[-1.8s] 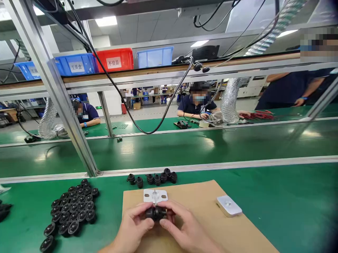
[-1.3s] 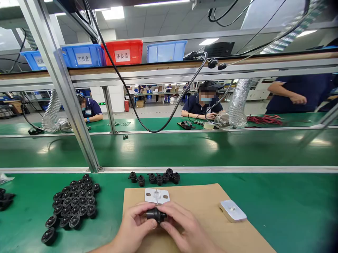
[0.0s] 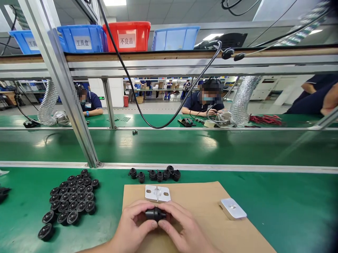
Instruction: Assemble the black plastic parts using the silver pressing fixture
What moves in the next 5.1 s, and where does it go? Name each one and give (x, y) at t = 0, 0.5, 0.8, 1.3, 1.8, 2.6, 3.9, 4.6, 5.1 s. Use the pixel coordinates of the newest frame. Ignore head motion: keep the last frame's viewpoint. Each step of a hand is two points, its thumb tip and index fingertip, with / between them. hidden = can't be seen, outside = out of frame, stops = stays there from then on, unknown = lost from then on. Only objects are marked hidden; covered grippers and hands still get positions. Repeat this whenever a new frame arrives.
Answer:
black plastic nozzle part: (155, 214) (155, 214) (155, 215) (156, 216) (156, 216) (168, 201) (168, 207) (165, 208) (165, 210)
silver slotted fixture base: (157, 193) (157, 193) (157, 193) (157, 193) (157, 193) (155, 192) (166, 220) (165, 212) (165, 215)
silver pressing block: (233, 209) (233, 209) (233, 209) (233, 209) (233, 209) (233, 209) (233, 209) (231, 204) (187, 196)
left hand: (159, 223)/(158, 210) (159, 223)/(159, 210) (159, 222)/(159, 209) (160, 226)/(159, 211) (154, 225)/(155, 203) (148, 213)/(150, 188) (164, 216)/(160, 194) (159, 219)/(158, 193) (160, 227)/(158, 195)
right hand: (162, 220)/(154, 209) (162, 221)/(153, 208) (165, 221)/(154, 211) (163, 221)/(157, 216) (163, 207)/(162, 232) (167, 199)/(166, 192) (170, 215)/(160, 196) (222, 205)/(221, 196) (188, 209)/(182, 197)

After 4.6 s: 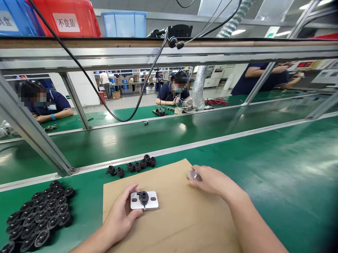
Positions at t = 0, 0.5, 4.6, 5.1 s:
silver slotted fixture base: (144, 201) (145, 204) (137, 209) (136, 197)
silver pressing block: (194, 176) (159, 181) (147, 211) (144, 194)
left hand: (139, 209)/(137, 186) (141, 216)/(137, 187) (139, 227)/(138, 178) (142, 204)/(135, 175)
right hand: (189, 179)/(188, 172) (162, 192)/(156, 183) (149, 233)/(132, 195) (145, 203)/(140, 186)

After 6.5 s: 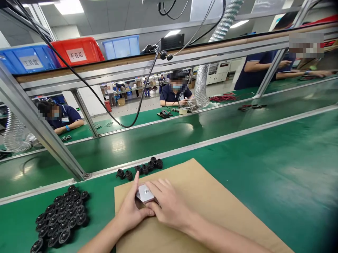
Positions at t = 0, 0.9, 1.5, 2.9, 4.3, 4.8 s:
black plastic nozzle part: hidden hidden hidden (151, 208) hidden (175, 228)
silver slotted fixture base: (140, 197) (143, 207) (154, 222) (155, 214) (149, 208) (154, 207)
silver pressing block: (146, 193) (149, 201) (151, 206) (158, 187) (165, 179) (165, 179)
black plastic nozzle part: (159, 164) (159, 164) (159, 164) (159, 164) (163, 169) (158, 191)
left hand: (157, 213)/(135, 173) (158, 218)/(136, 176) (161, 235)/(136, 177) (156, 217)/(141, 183) (166, 244)/(173, 227) (151, 217)/(145, 186)
right hand: (154, 206)/(145, 192) (160, 214)/(144, 199) (152, 229)/(148, 203) (157, 199)/(150, 177) (165, 164)/(164, 158) (160, 184)/(156, 174)

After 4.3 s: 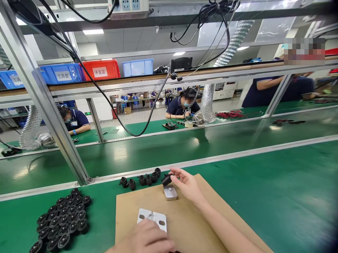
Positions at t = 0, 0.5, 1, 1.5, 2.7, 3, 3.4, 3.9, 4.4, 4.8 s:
silver pressing block: (170, 192) (170, 192) (170, 192) (170, 192) (158, 210) (156, 210) (157, 210) (157, 210) (157, 221) (151, 209)
black plastic nozzle part: (167, 180) (161, 202) (156, 211) (155, 208) hidden hidden hidden hidden hidden hidden
left hand: outside/(176, 243) (153, 230)/(148, 196) (153, 225)/(148, 195) (152, 218)/(147, 194) (155, 232)/(148, 195) (158, 232)/(148, 193) (159, 231)/(143, 189) (159, 230)/(143, 189) (156, 245)/(148, 189) (154, 227)/(143, 184)
right hand: (170, 175)/(169, 169) (164, 195)/(161, 184) (158, 205)/(154, 193) (159, 215)/(152, 204) (164, 219)/(150, 206) (161, 228)/(150, 203) (159, 234)/(149, 192) (159, 234)/(147, 196) (169, 244)/(145, 199) (158, 229)/(148, 194)

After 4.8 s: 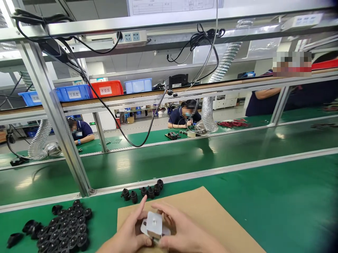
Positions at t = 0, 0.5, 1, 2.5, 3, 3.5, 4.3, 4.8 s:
silver slotted fixture base: (154, 233) (148, 224) (149, 245) hidden (156, 233) (154, 229) (157, 228) (156, 227)
silver pressing block: (154, 223) (153, 217) (155, 241) (156, 222) (166, 201) (172, 205) (172, 195) (172, 195)
black plastic nozzle part: hidden hidden hidden hidden (153, 226) outside outside outside
black plastic nozzle part: (160, 184) (160, 184) (160, 184) (160, 184) (160, 184) (160, 184) (167, 192) (160, 212)
left hand: (157, 245)/(146, 196) (157, 230)/(144, 195) outside/(150, 202) unknown
right hand: (161, 247)/(151, 207) (157, 232)/(149, 217) outside/(145, 229) (163, 242)/(149, 225) (165, 214)/(159, 192) (168, 191)/(164, 183) (170, 185)/(166, 186) (164, 205)/(159, 209)

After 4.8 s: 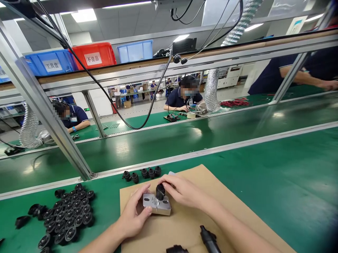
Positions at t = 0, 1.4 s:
right hand: (164, 185)/(160, 188) (155, 193)/(155, 187)

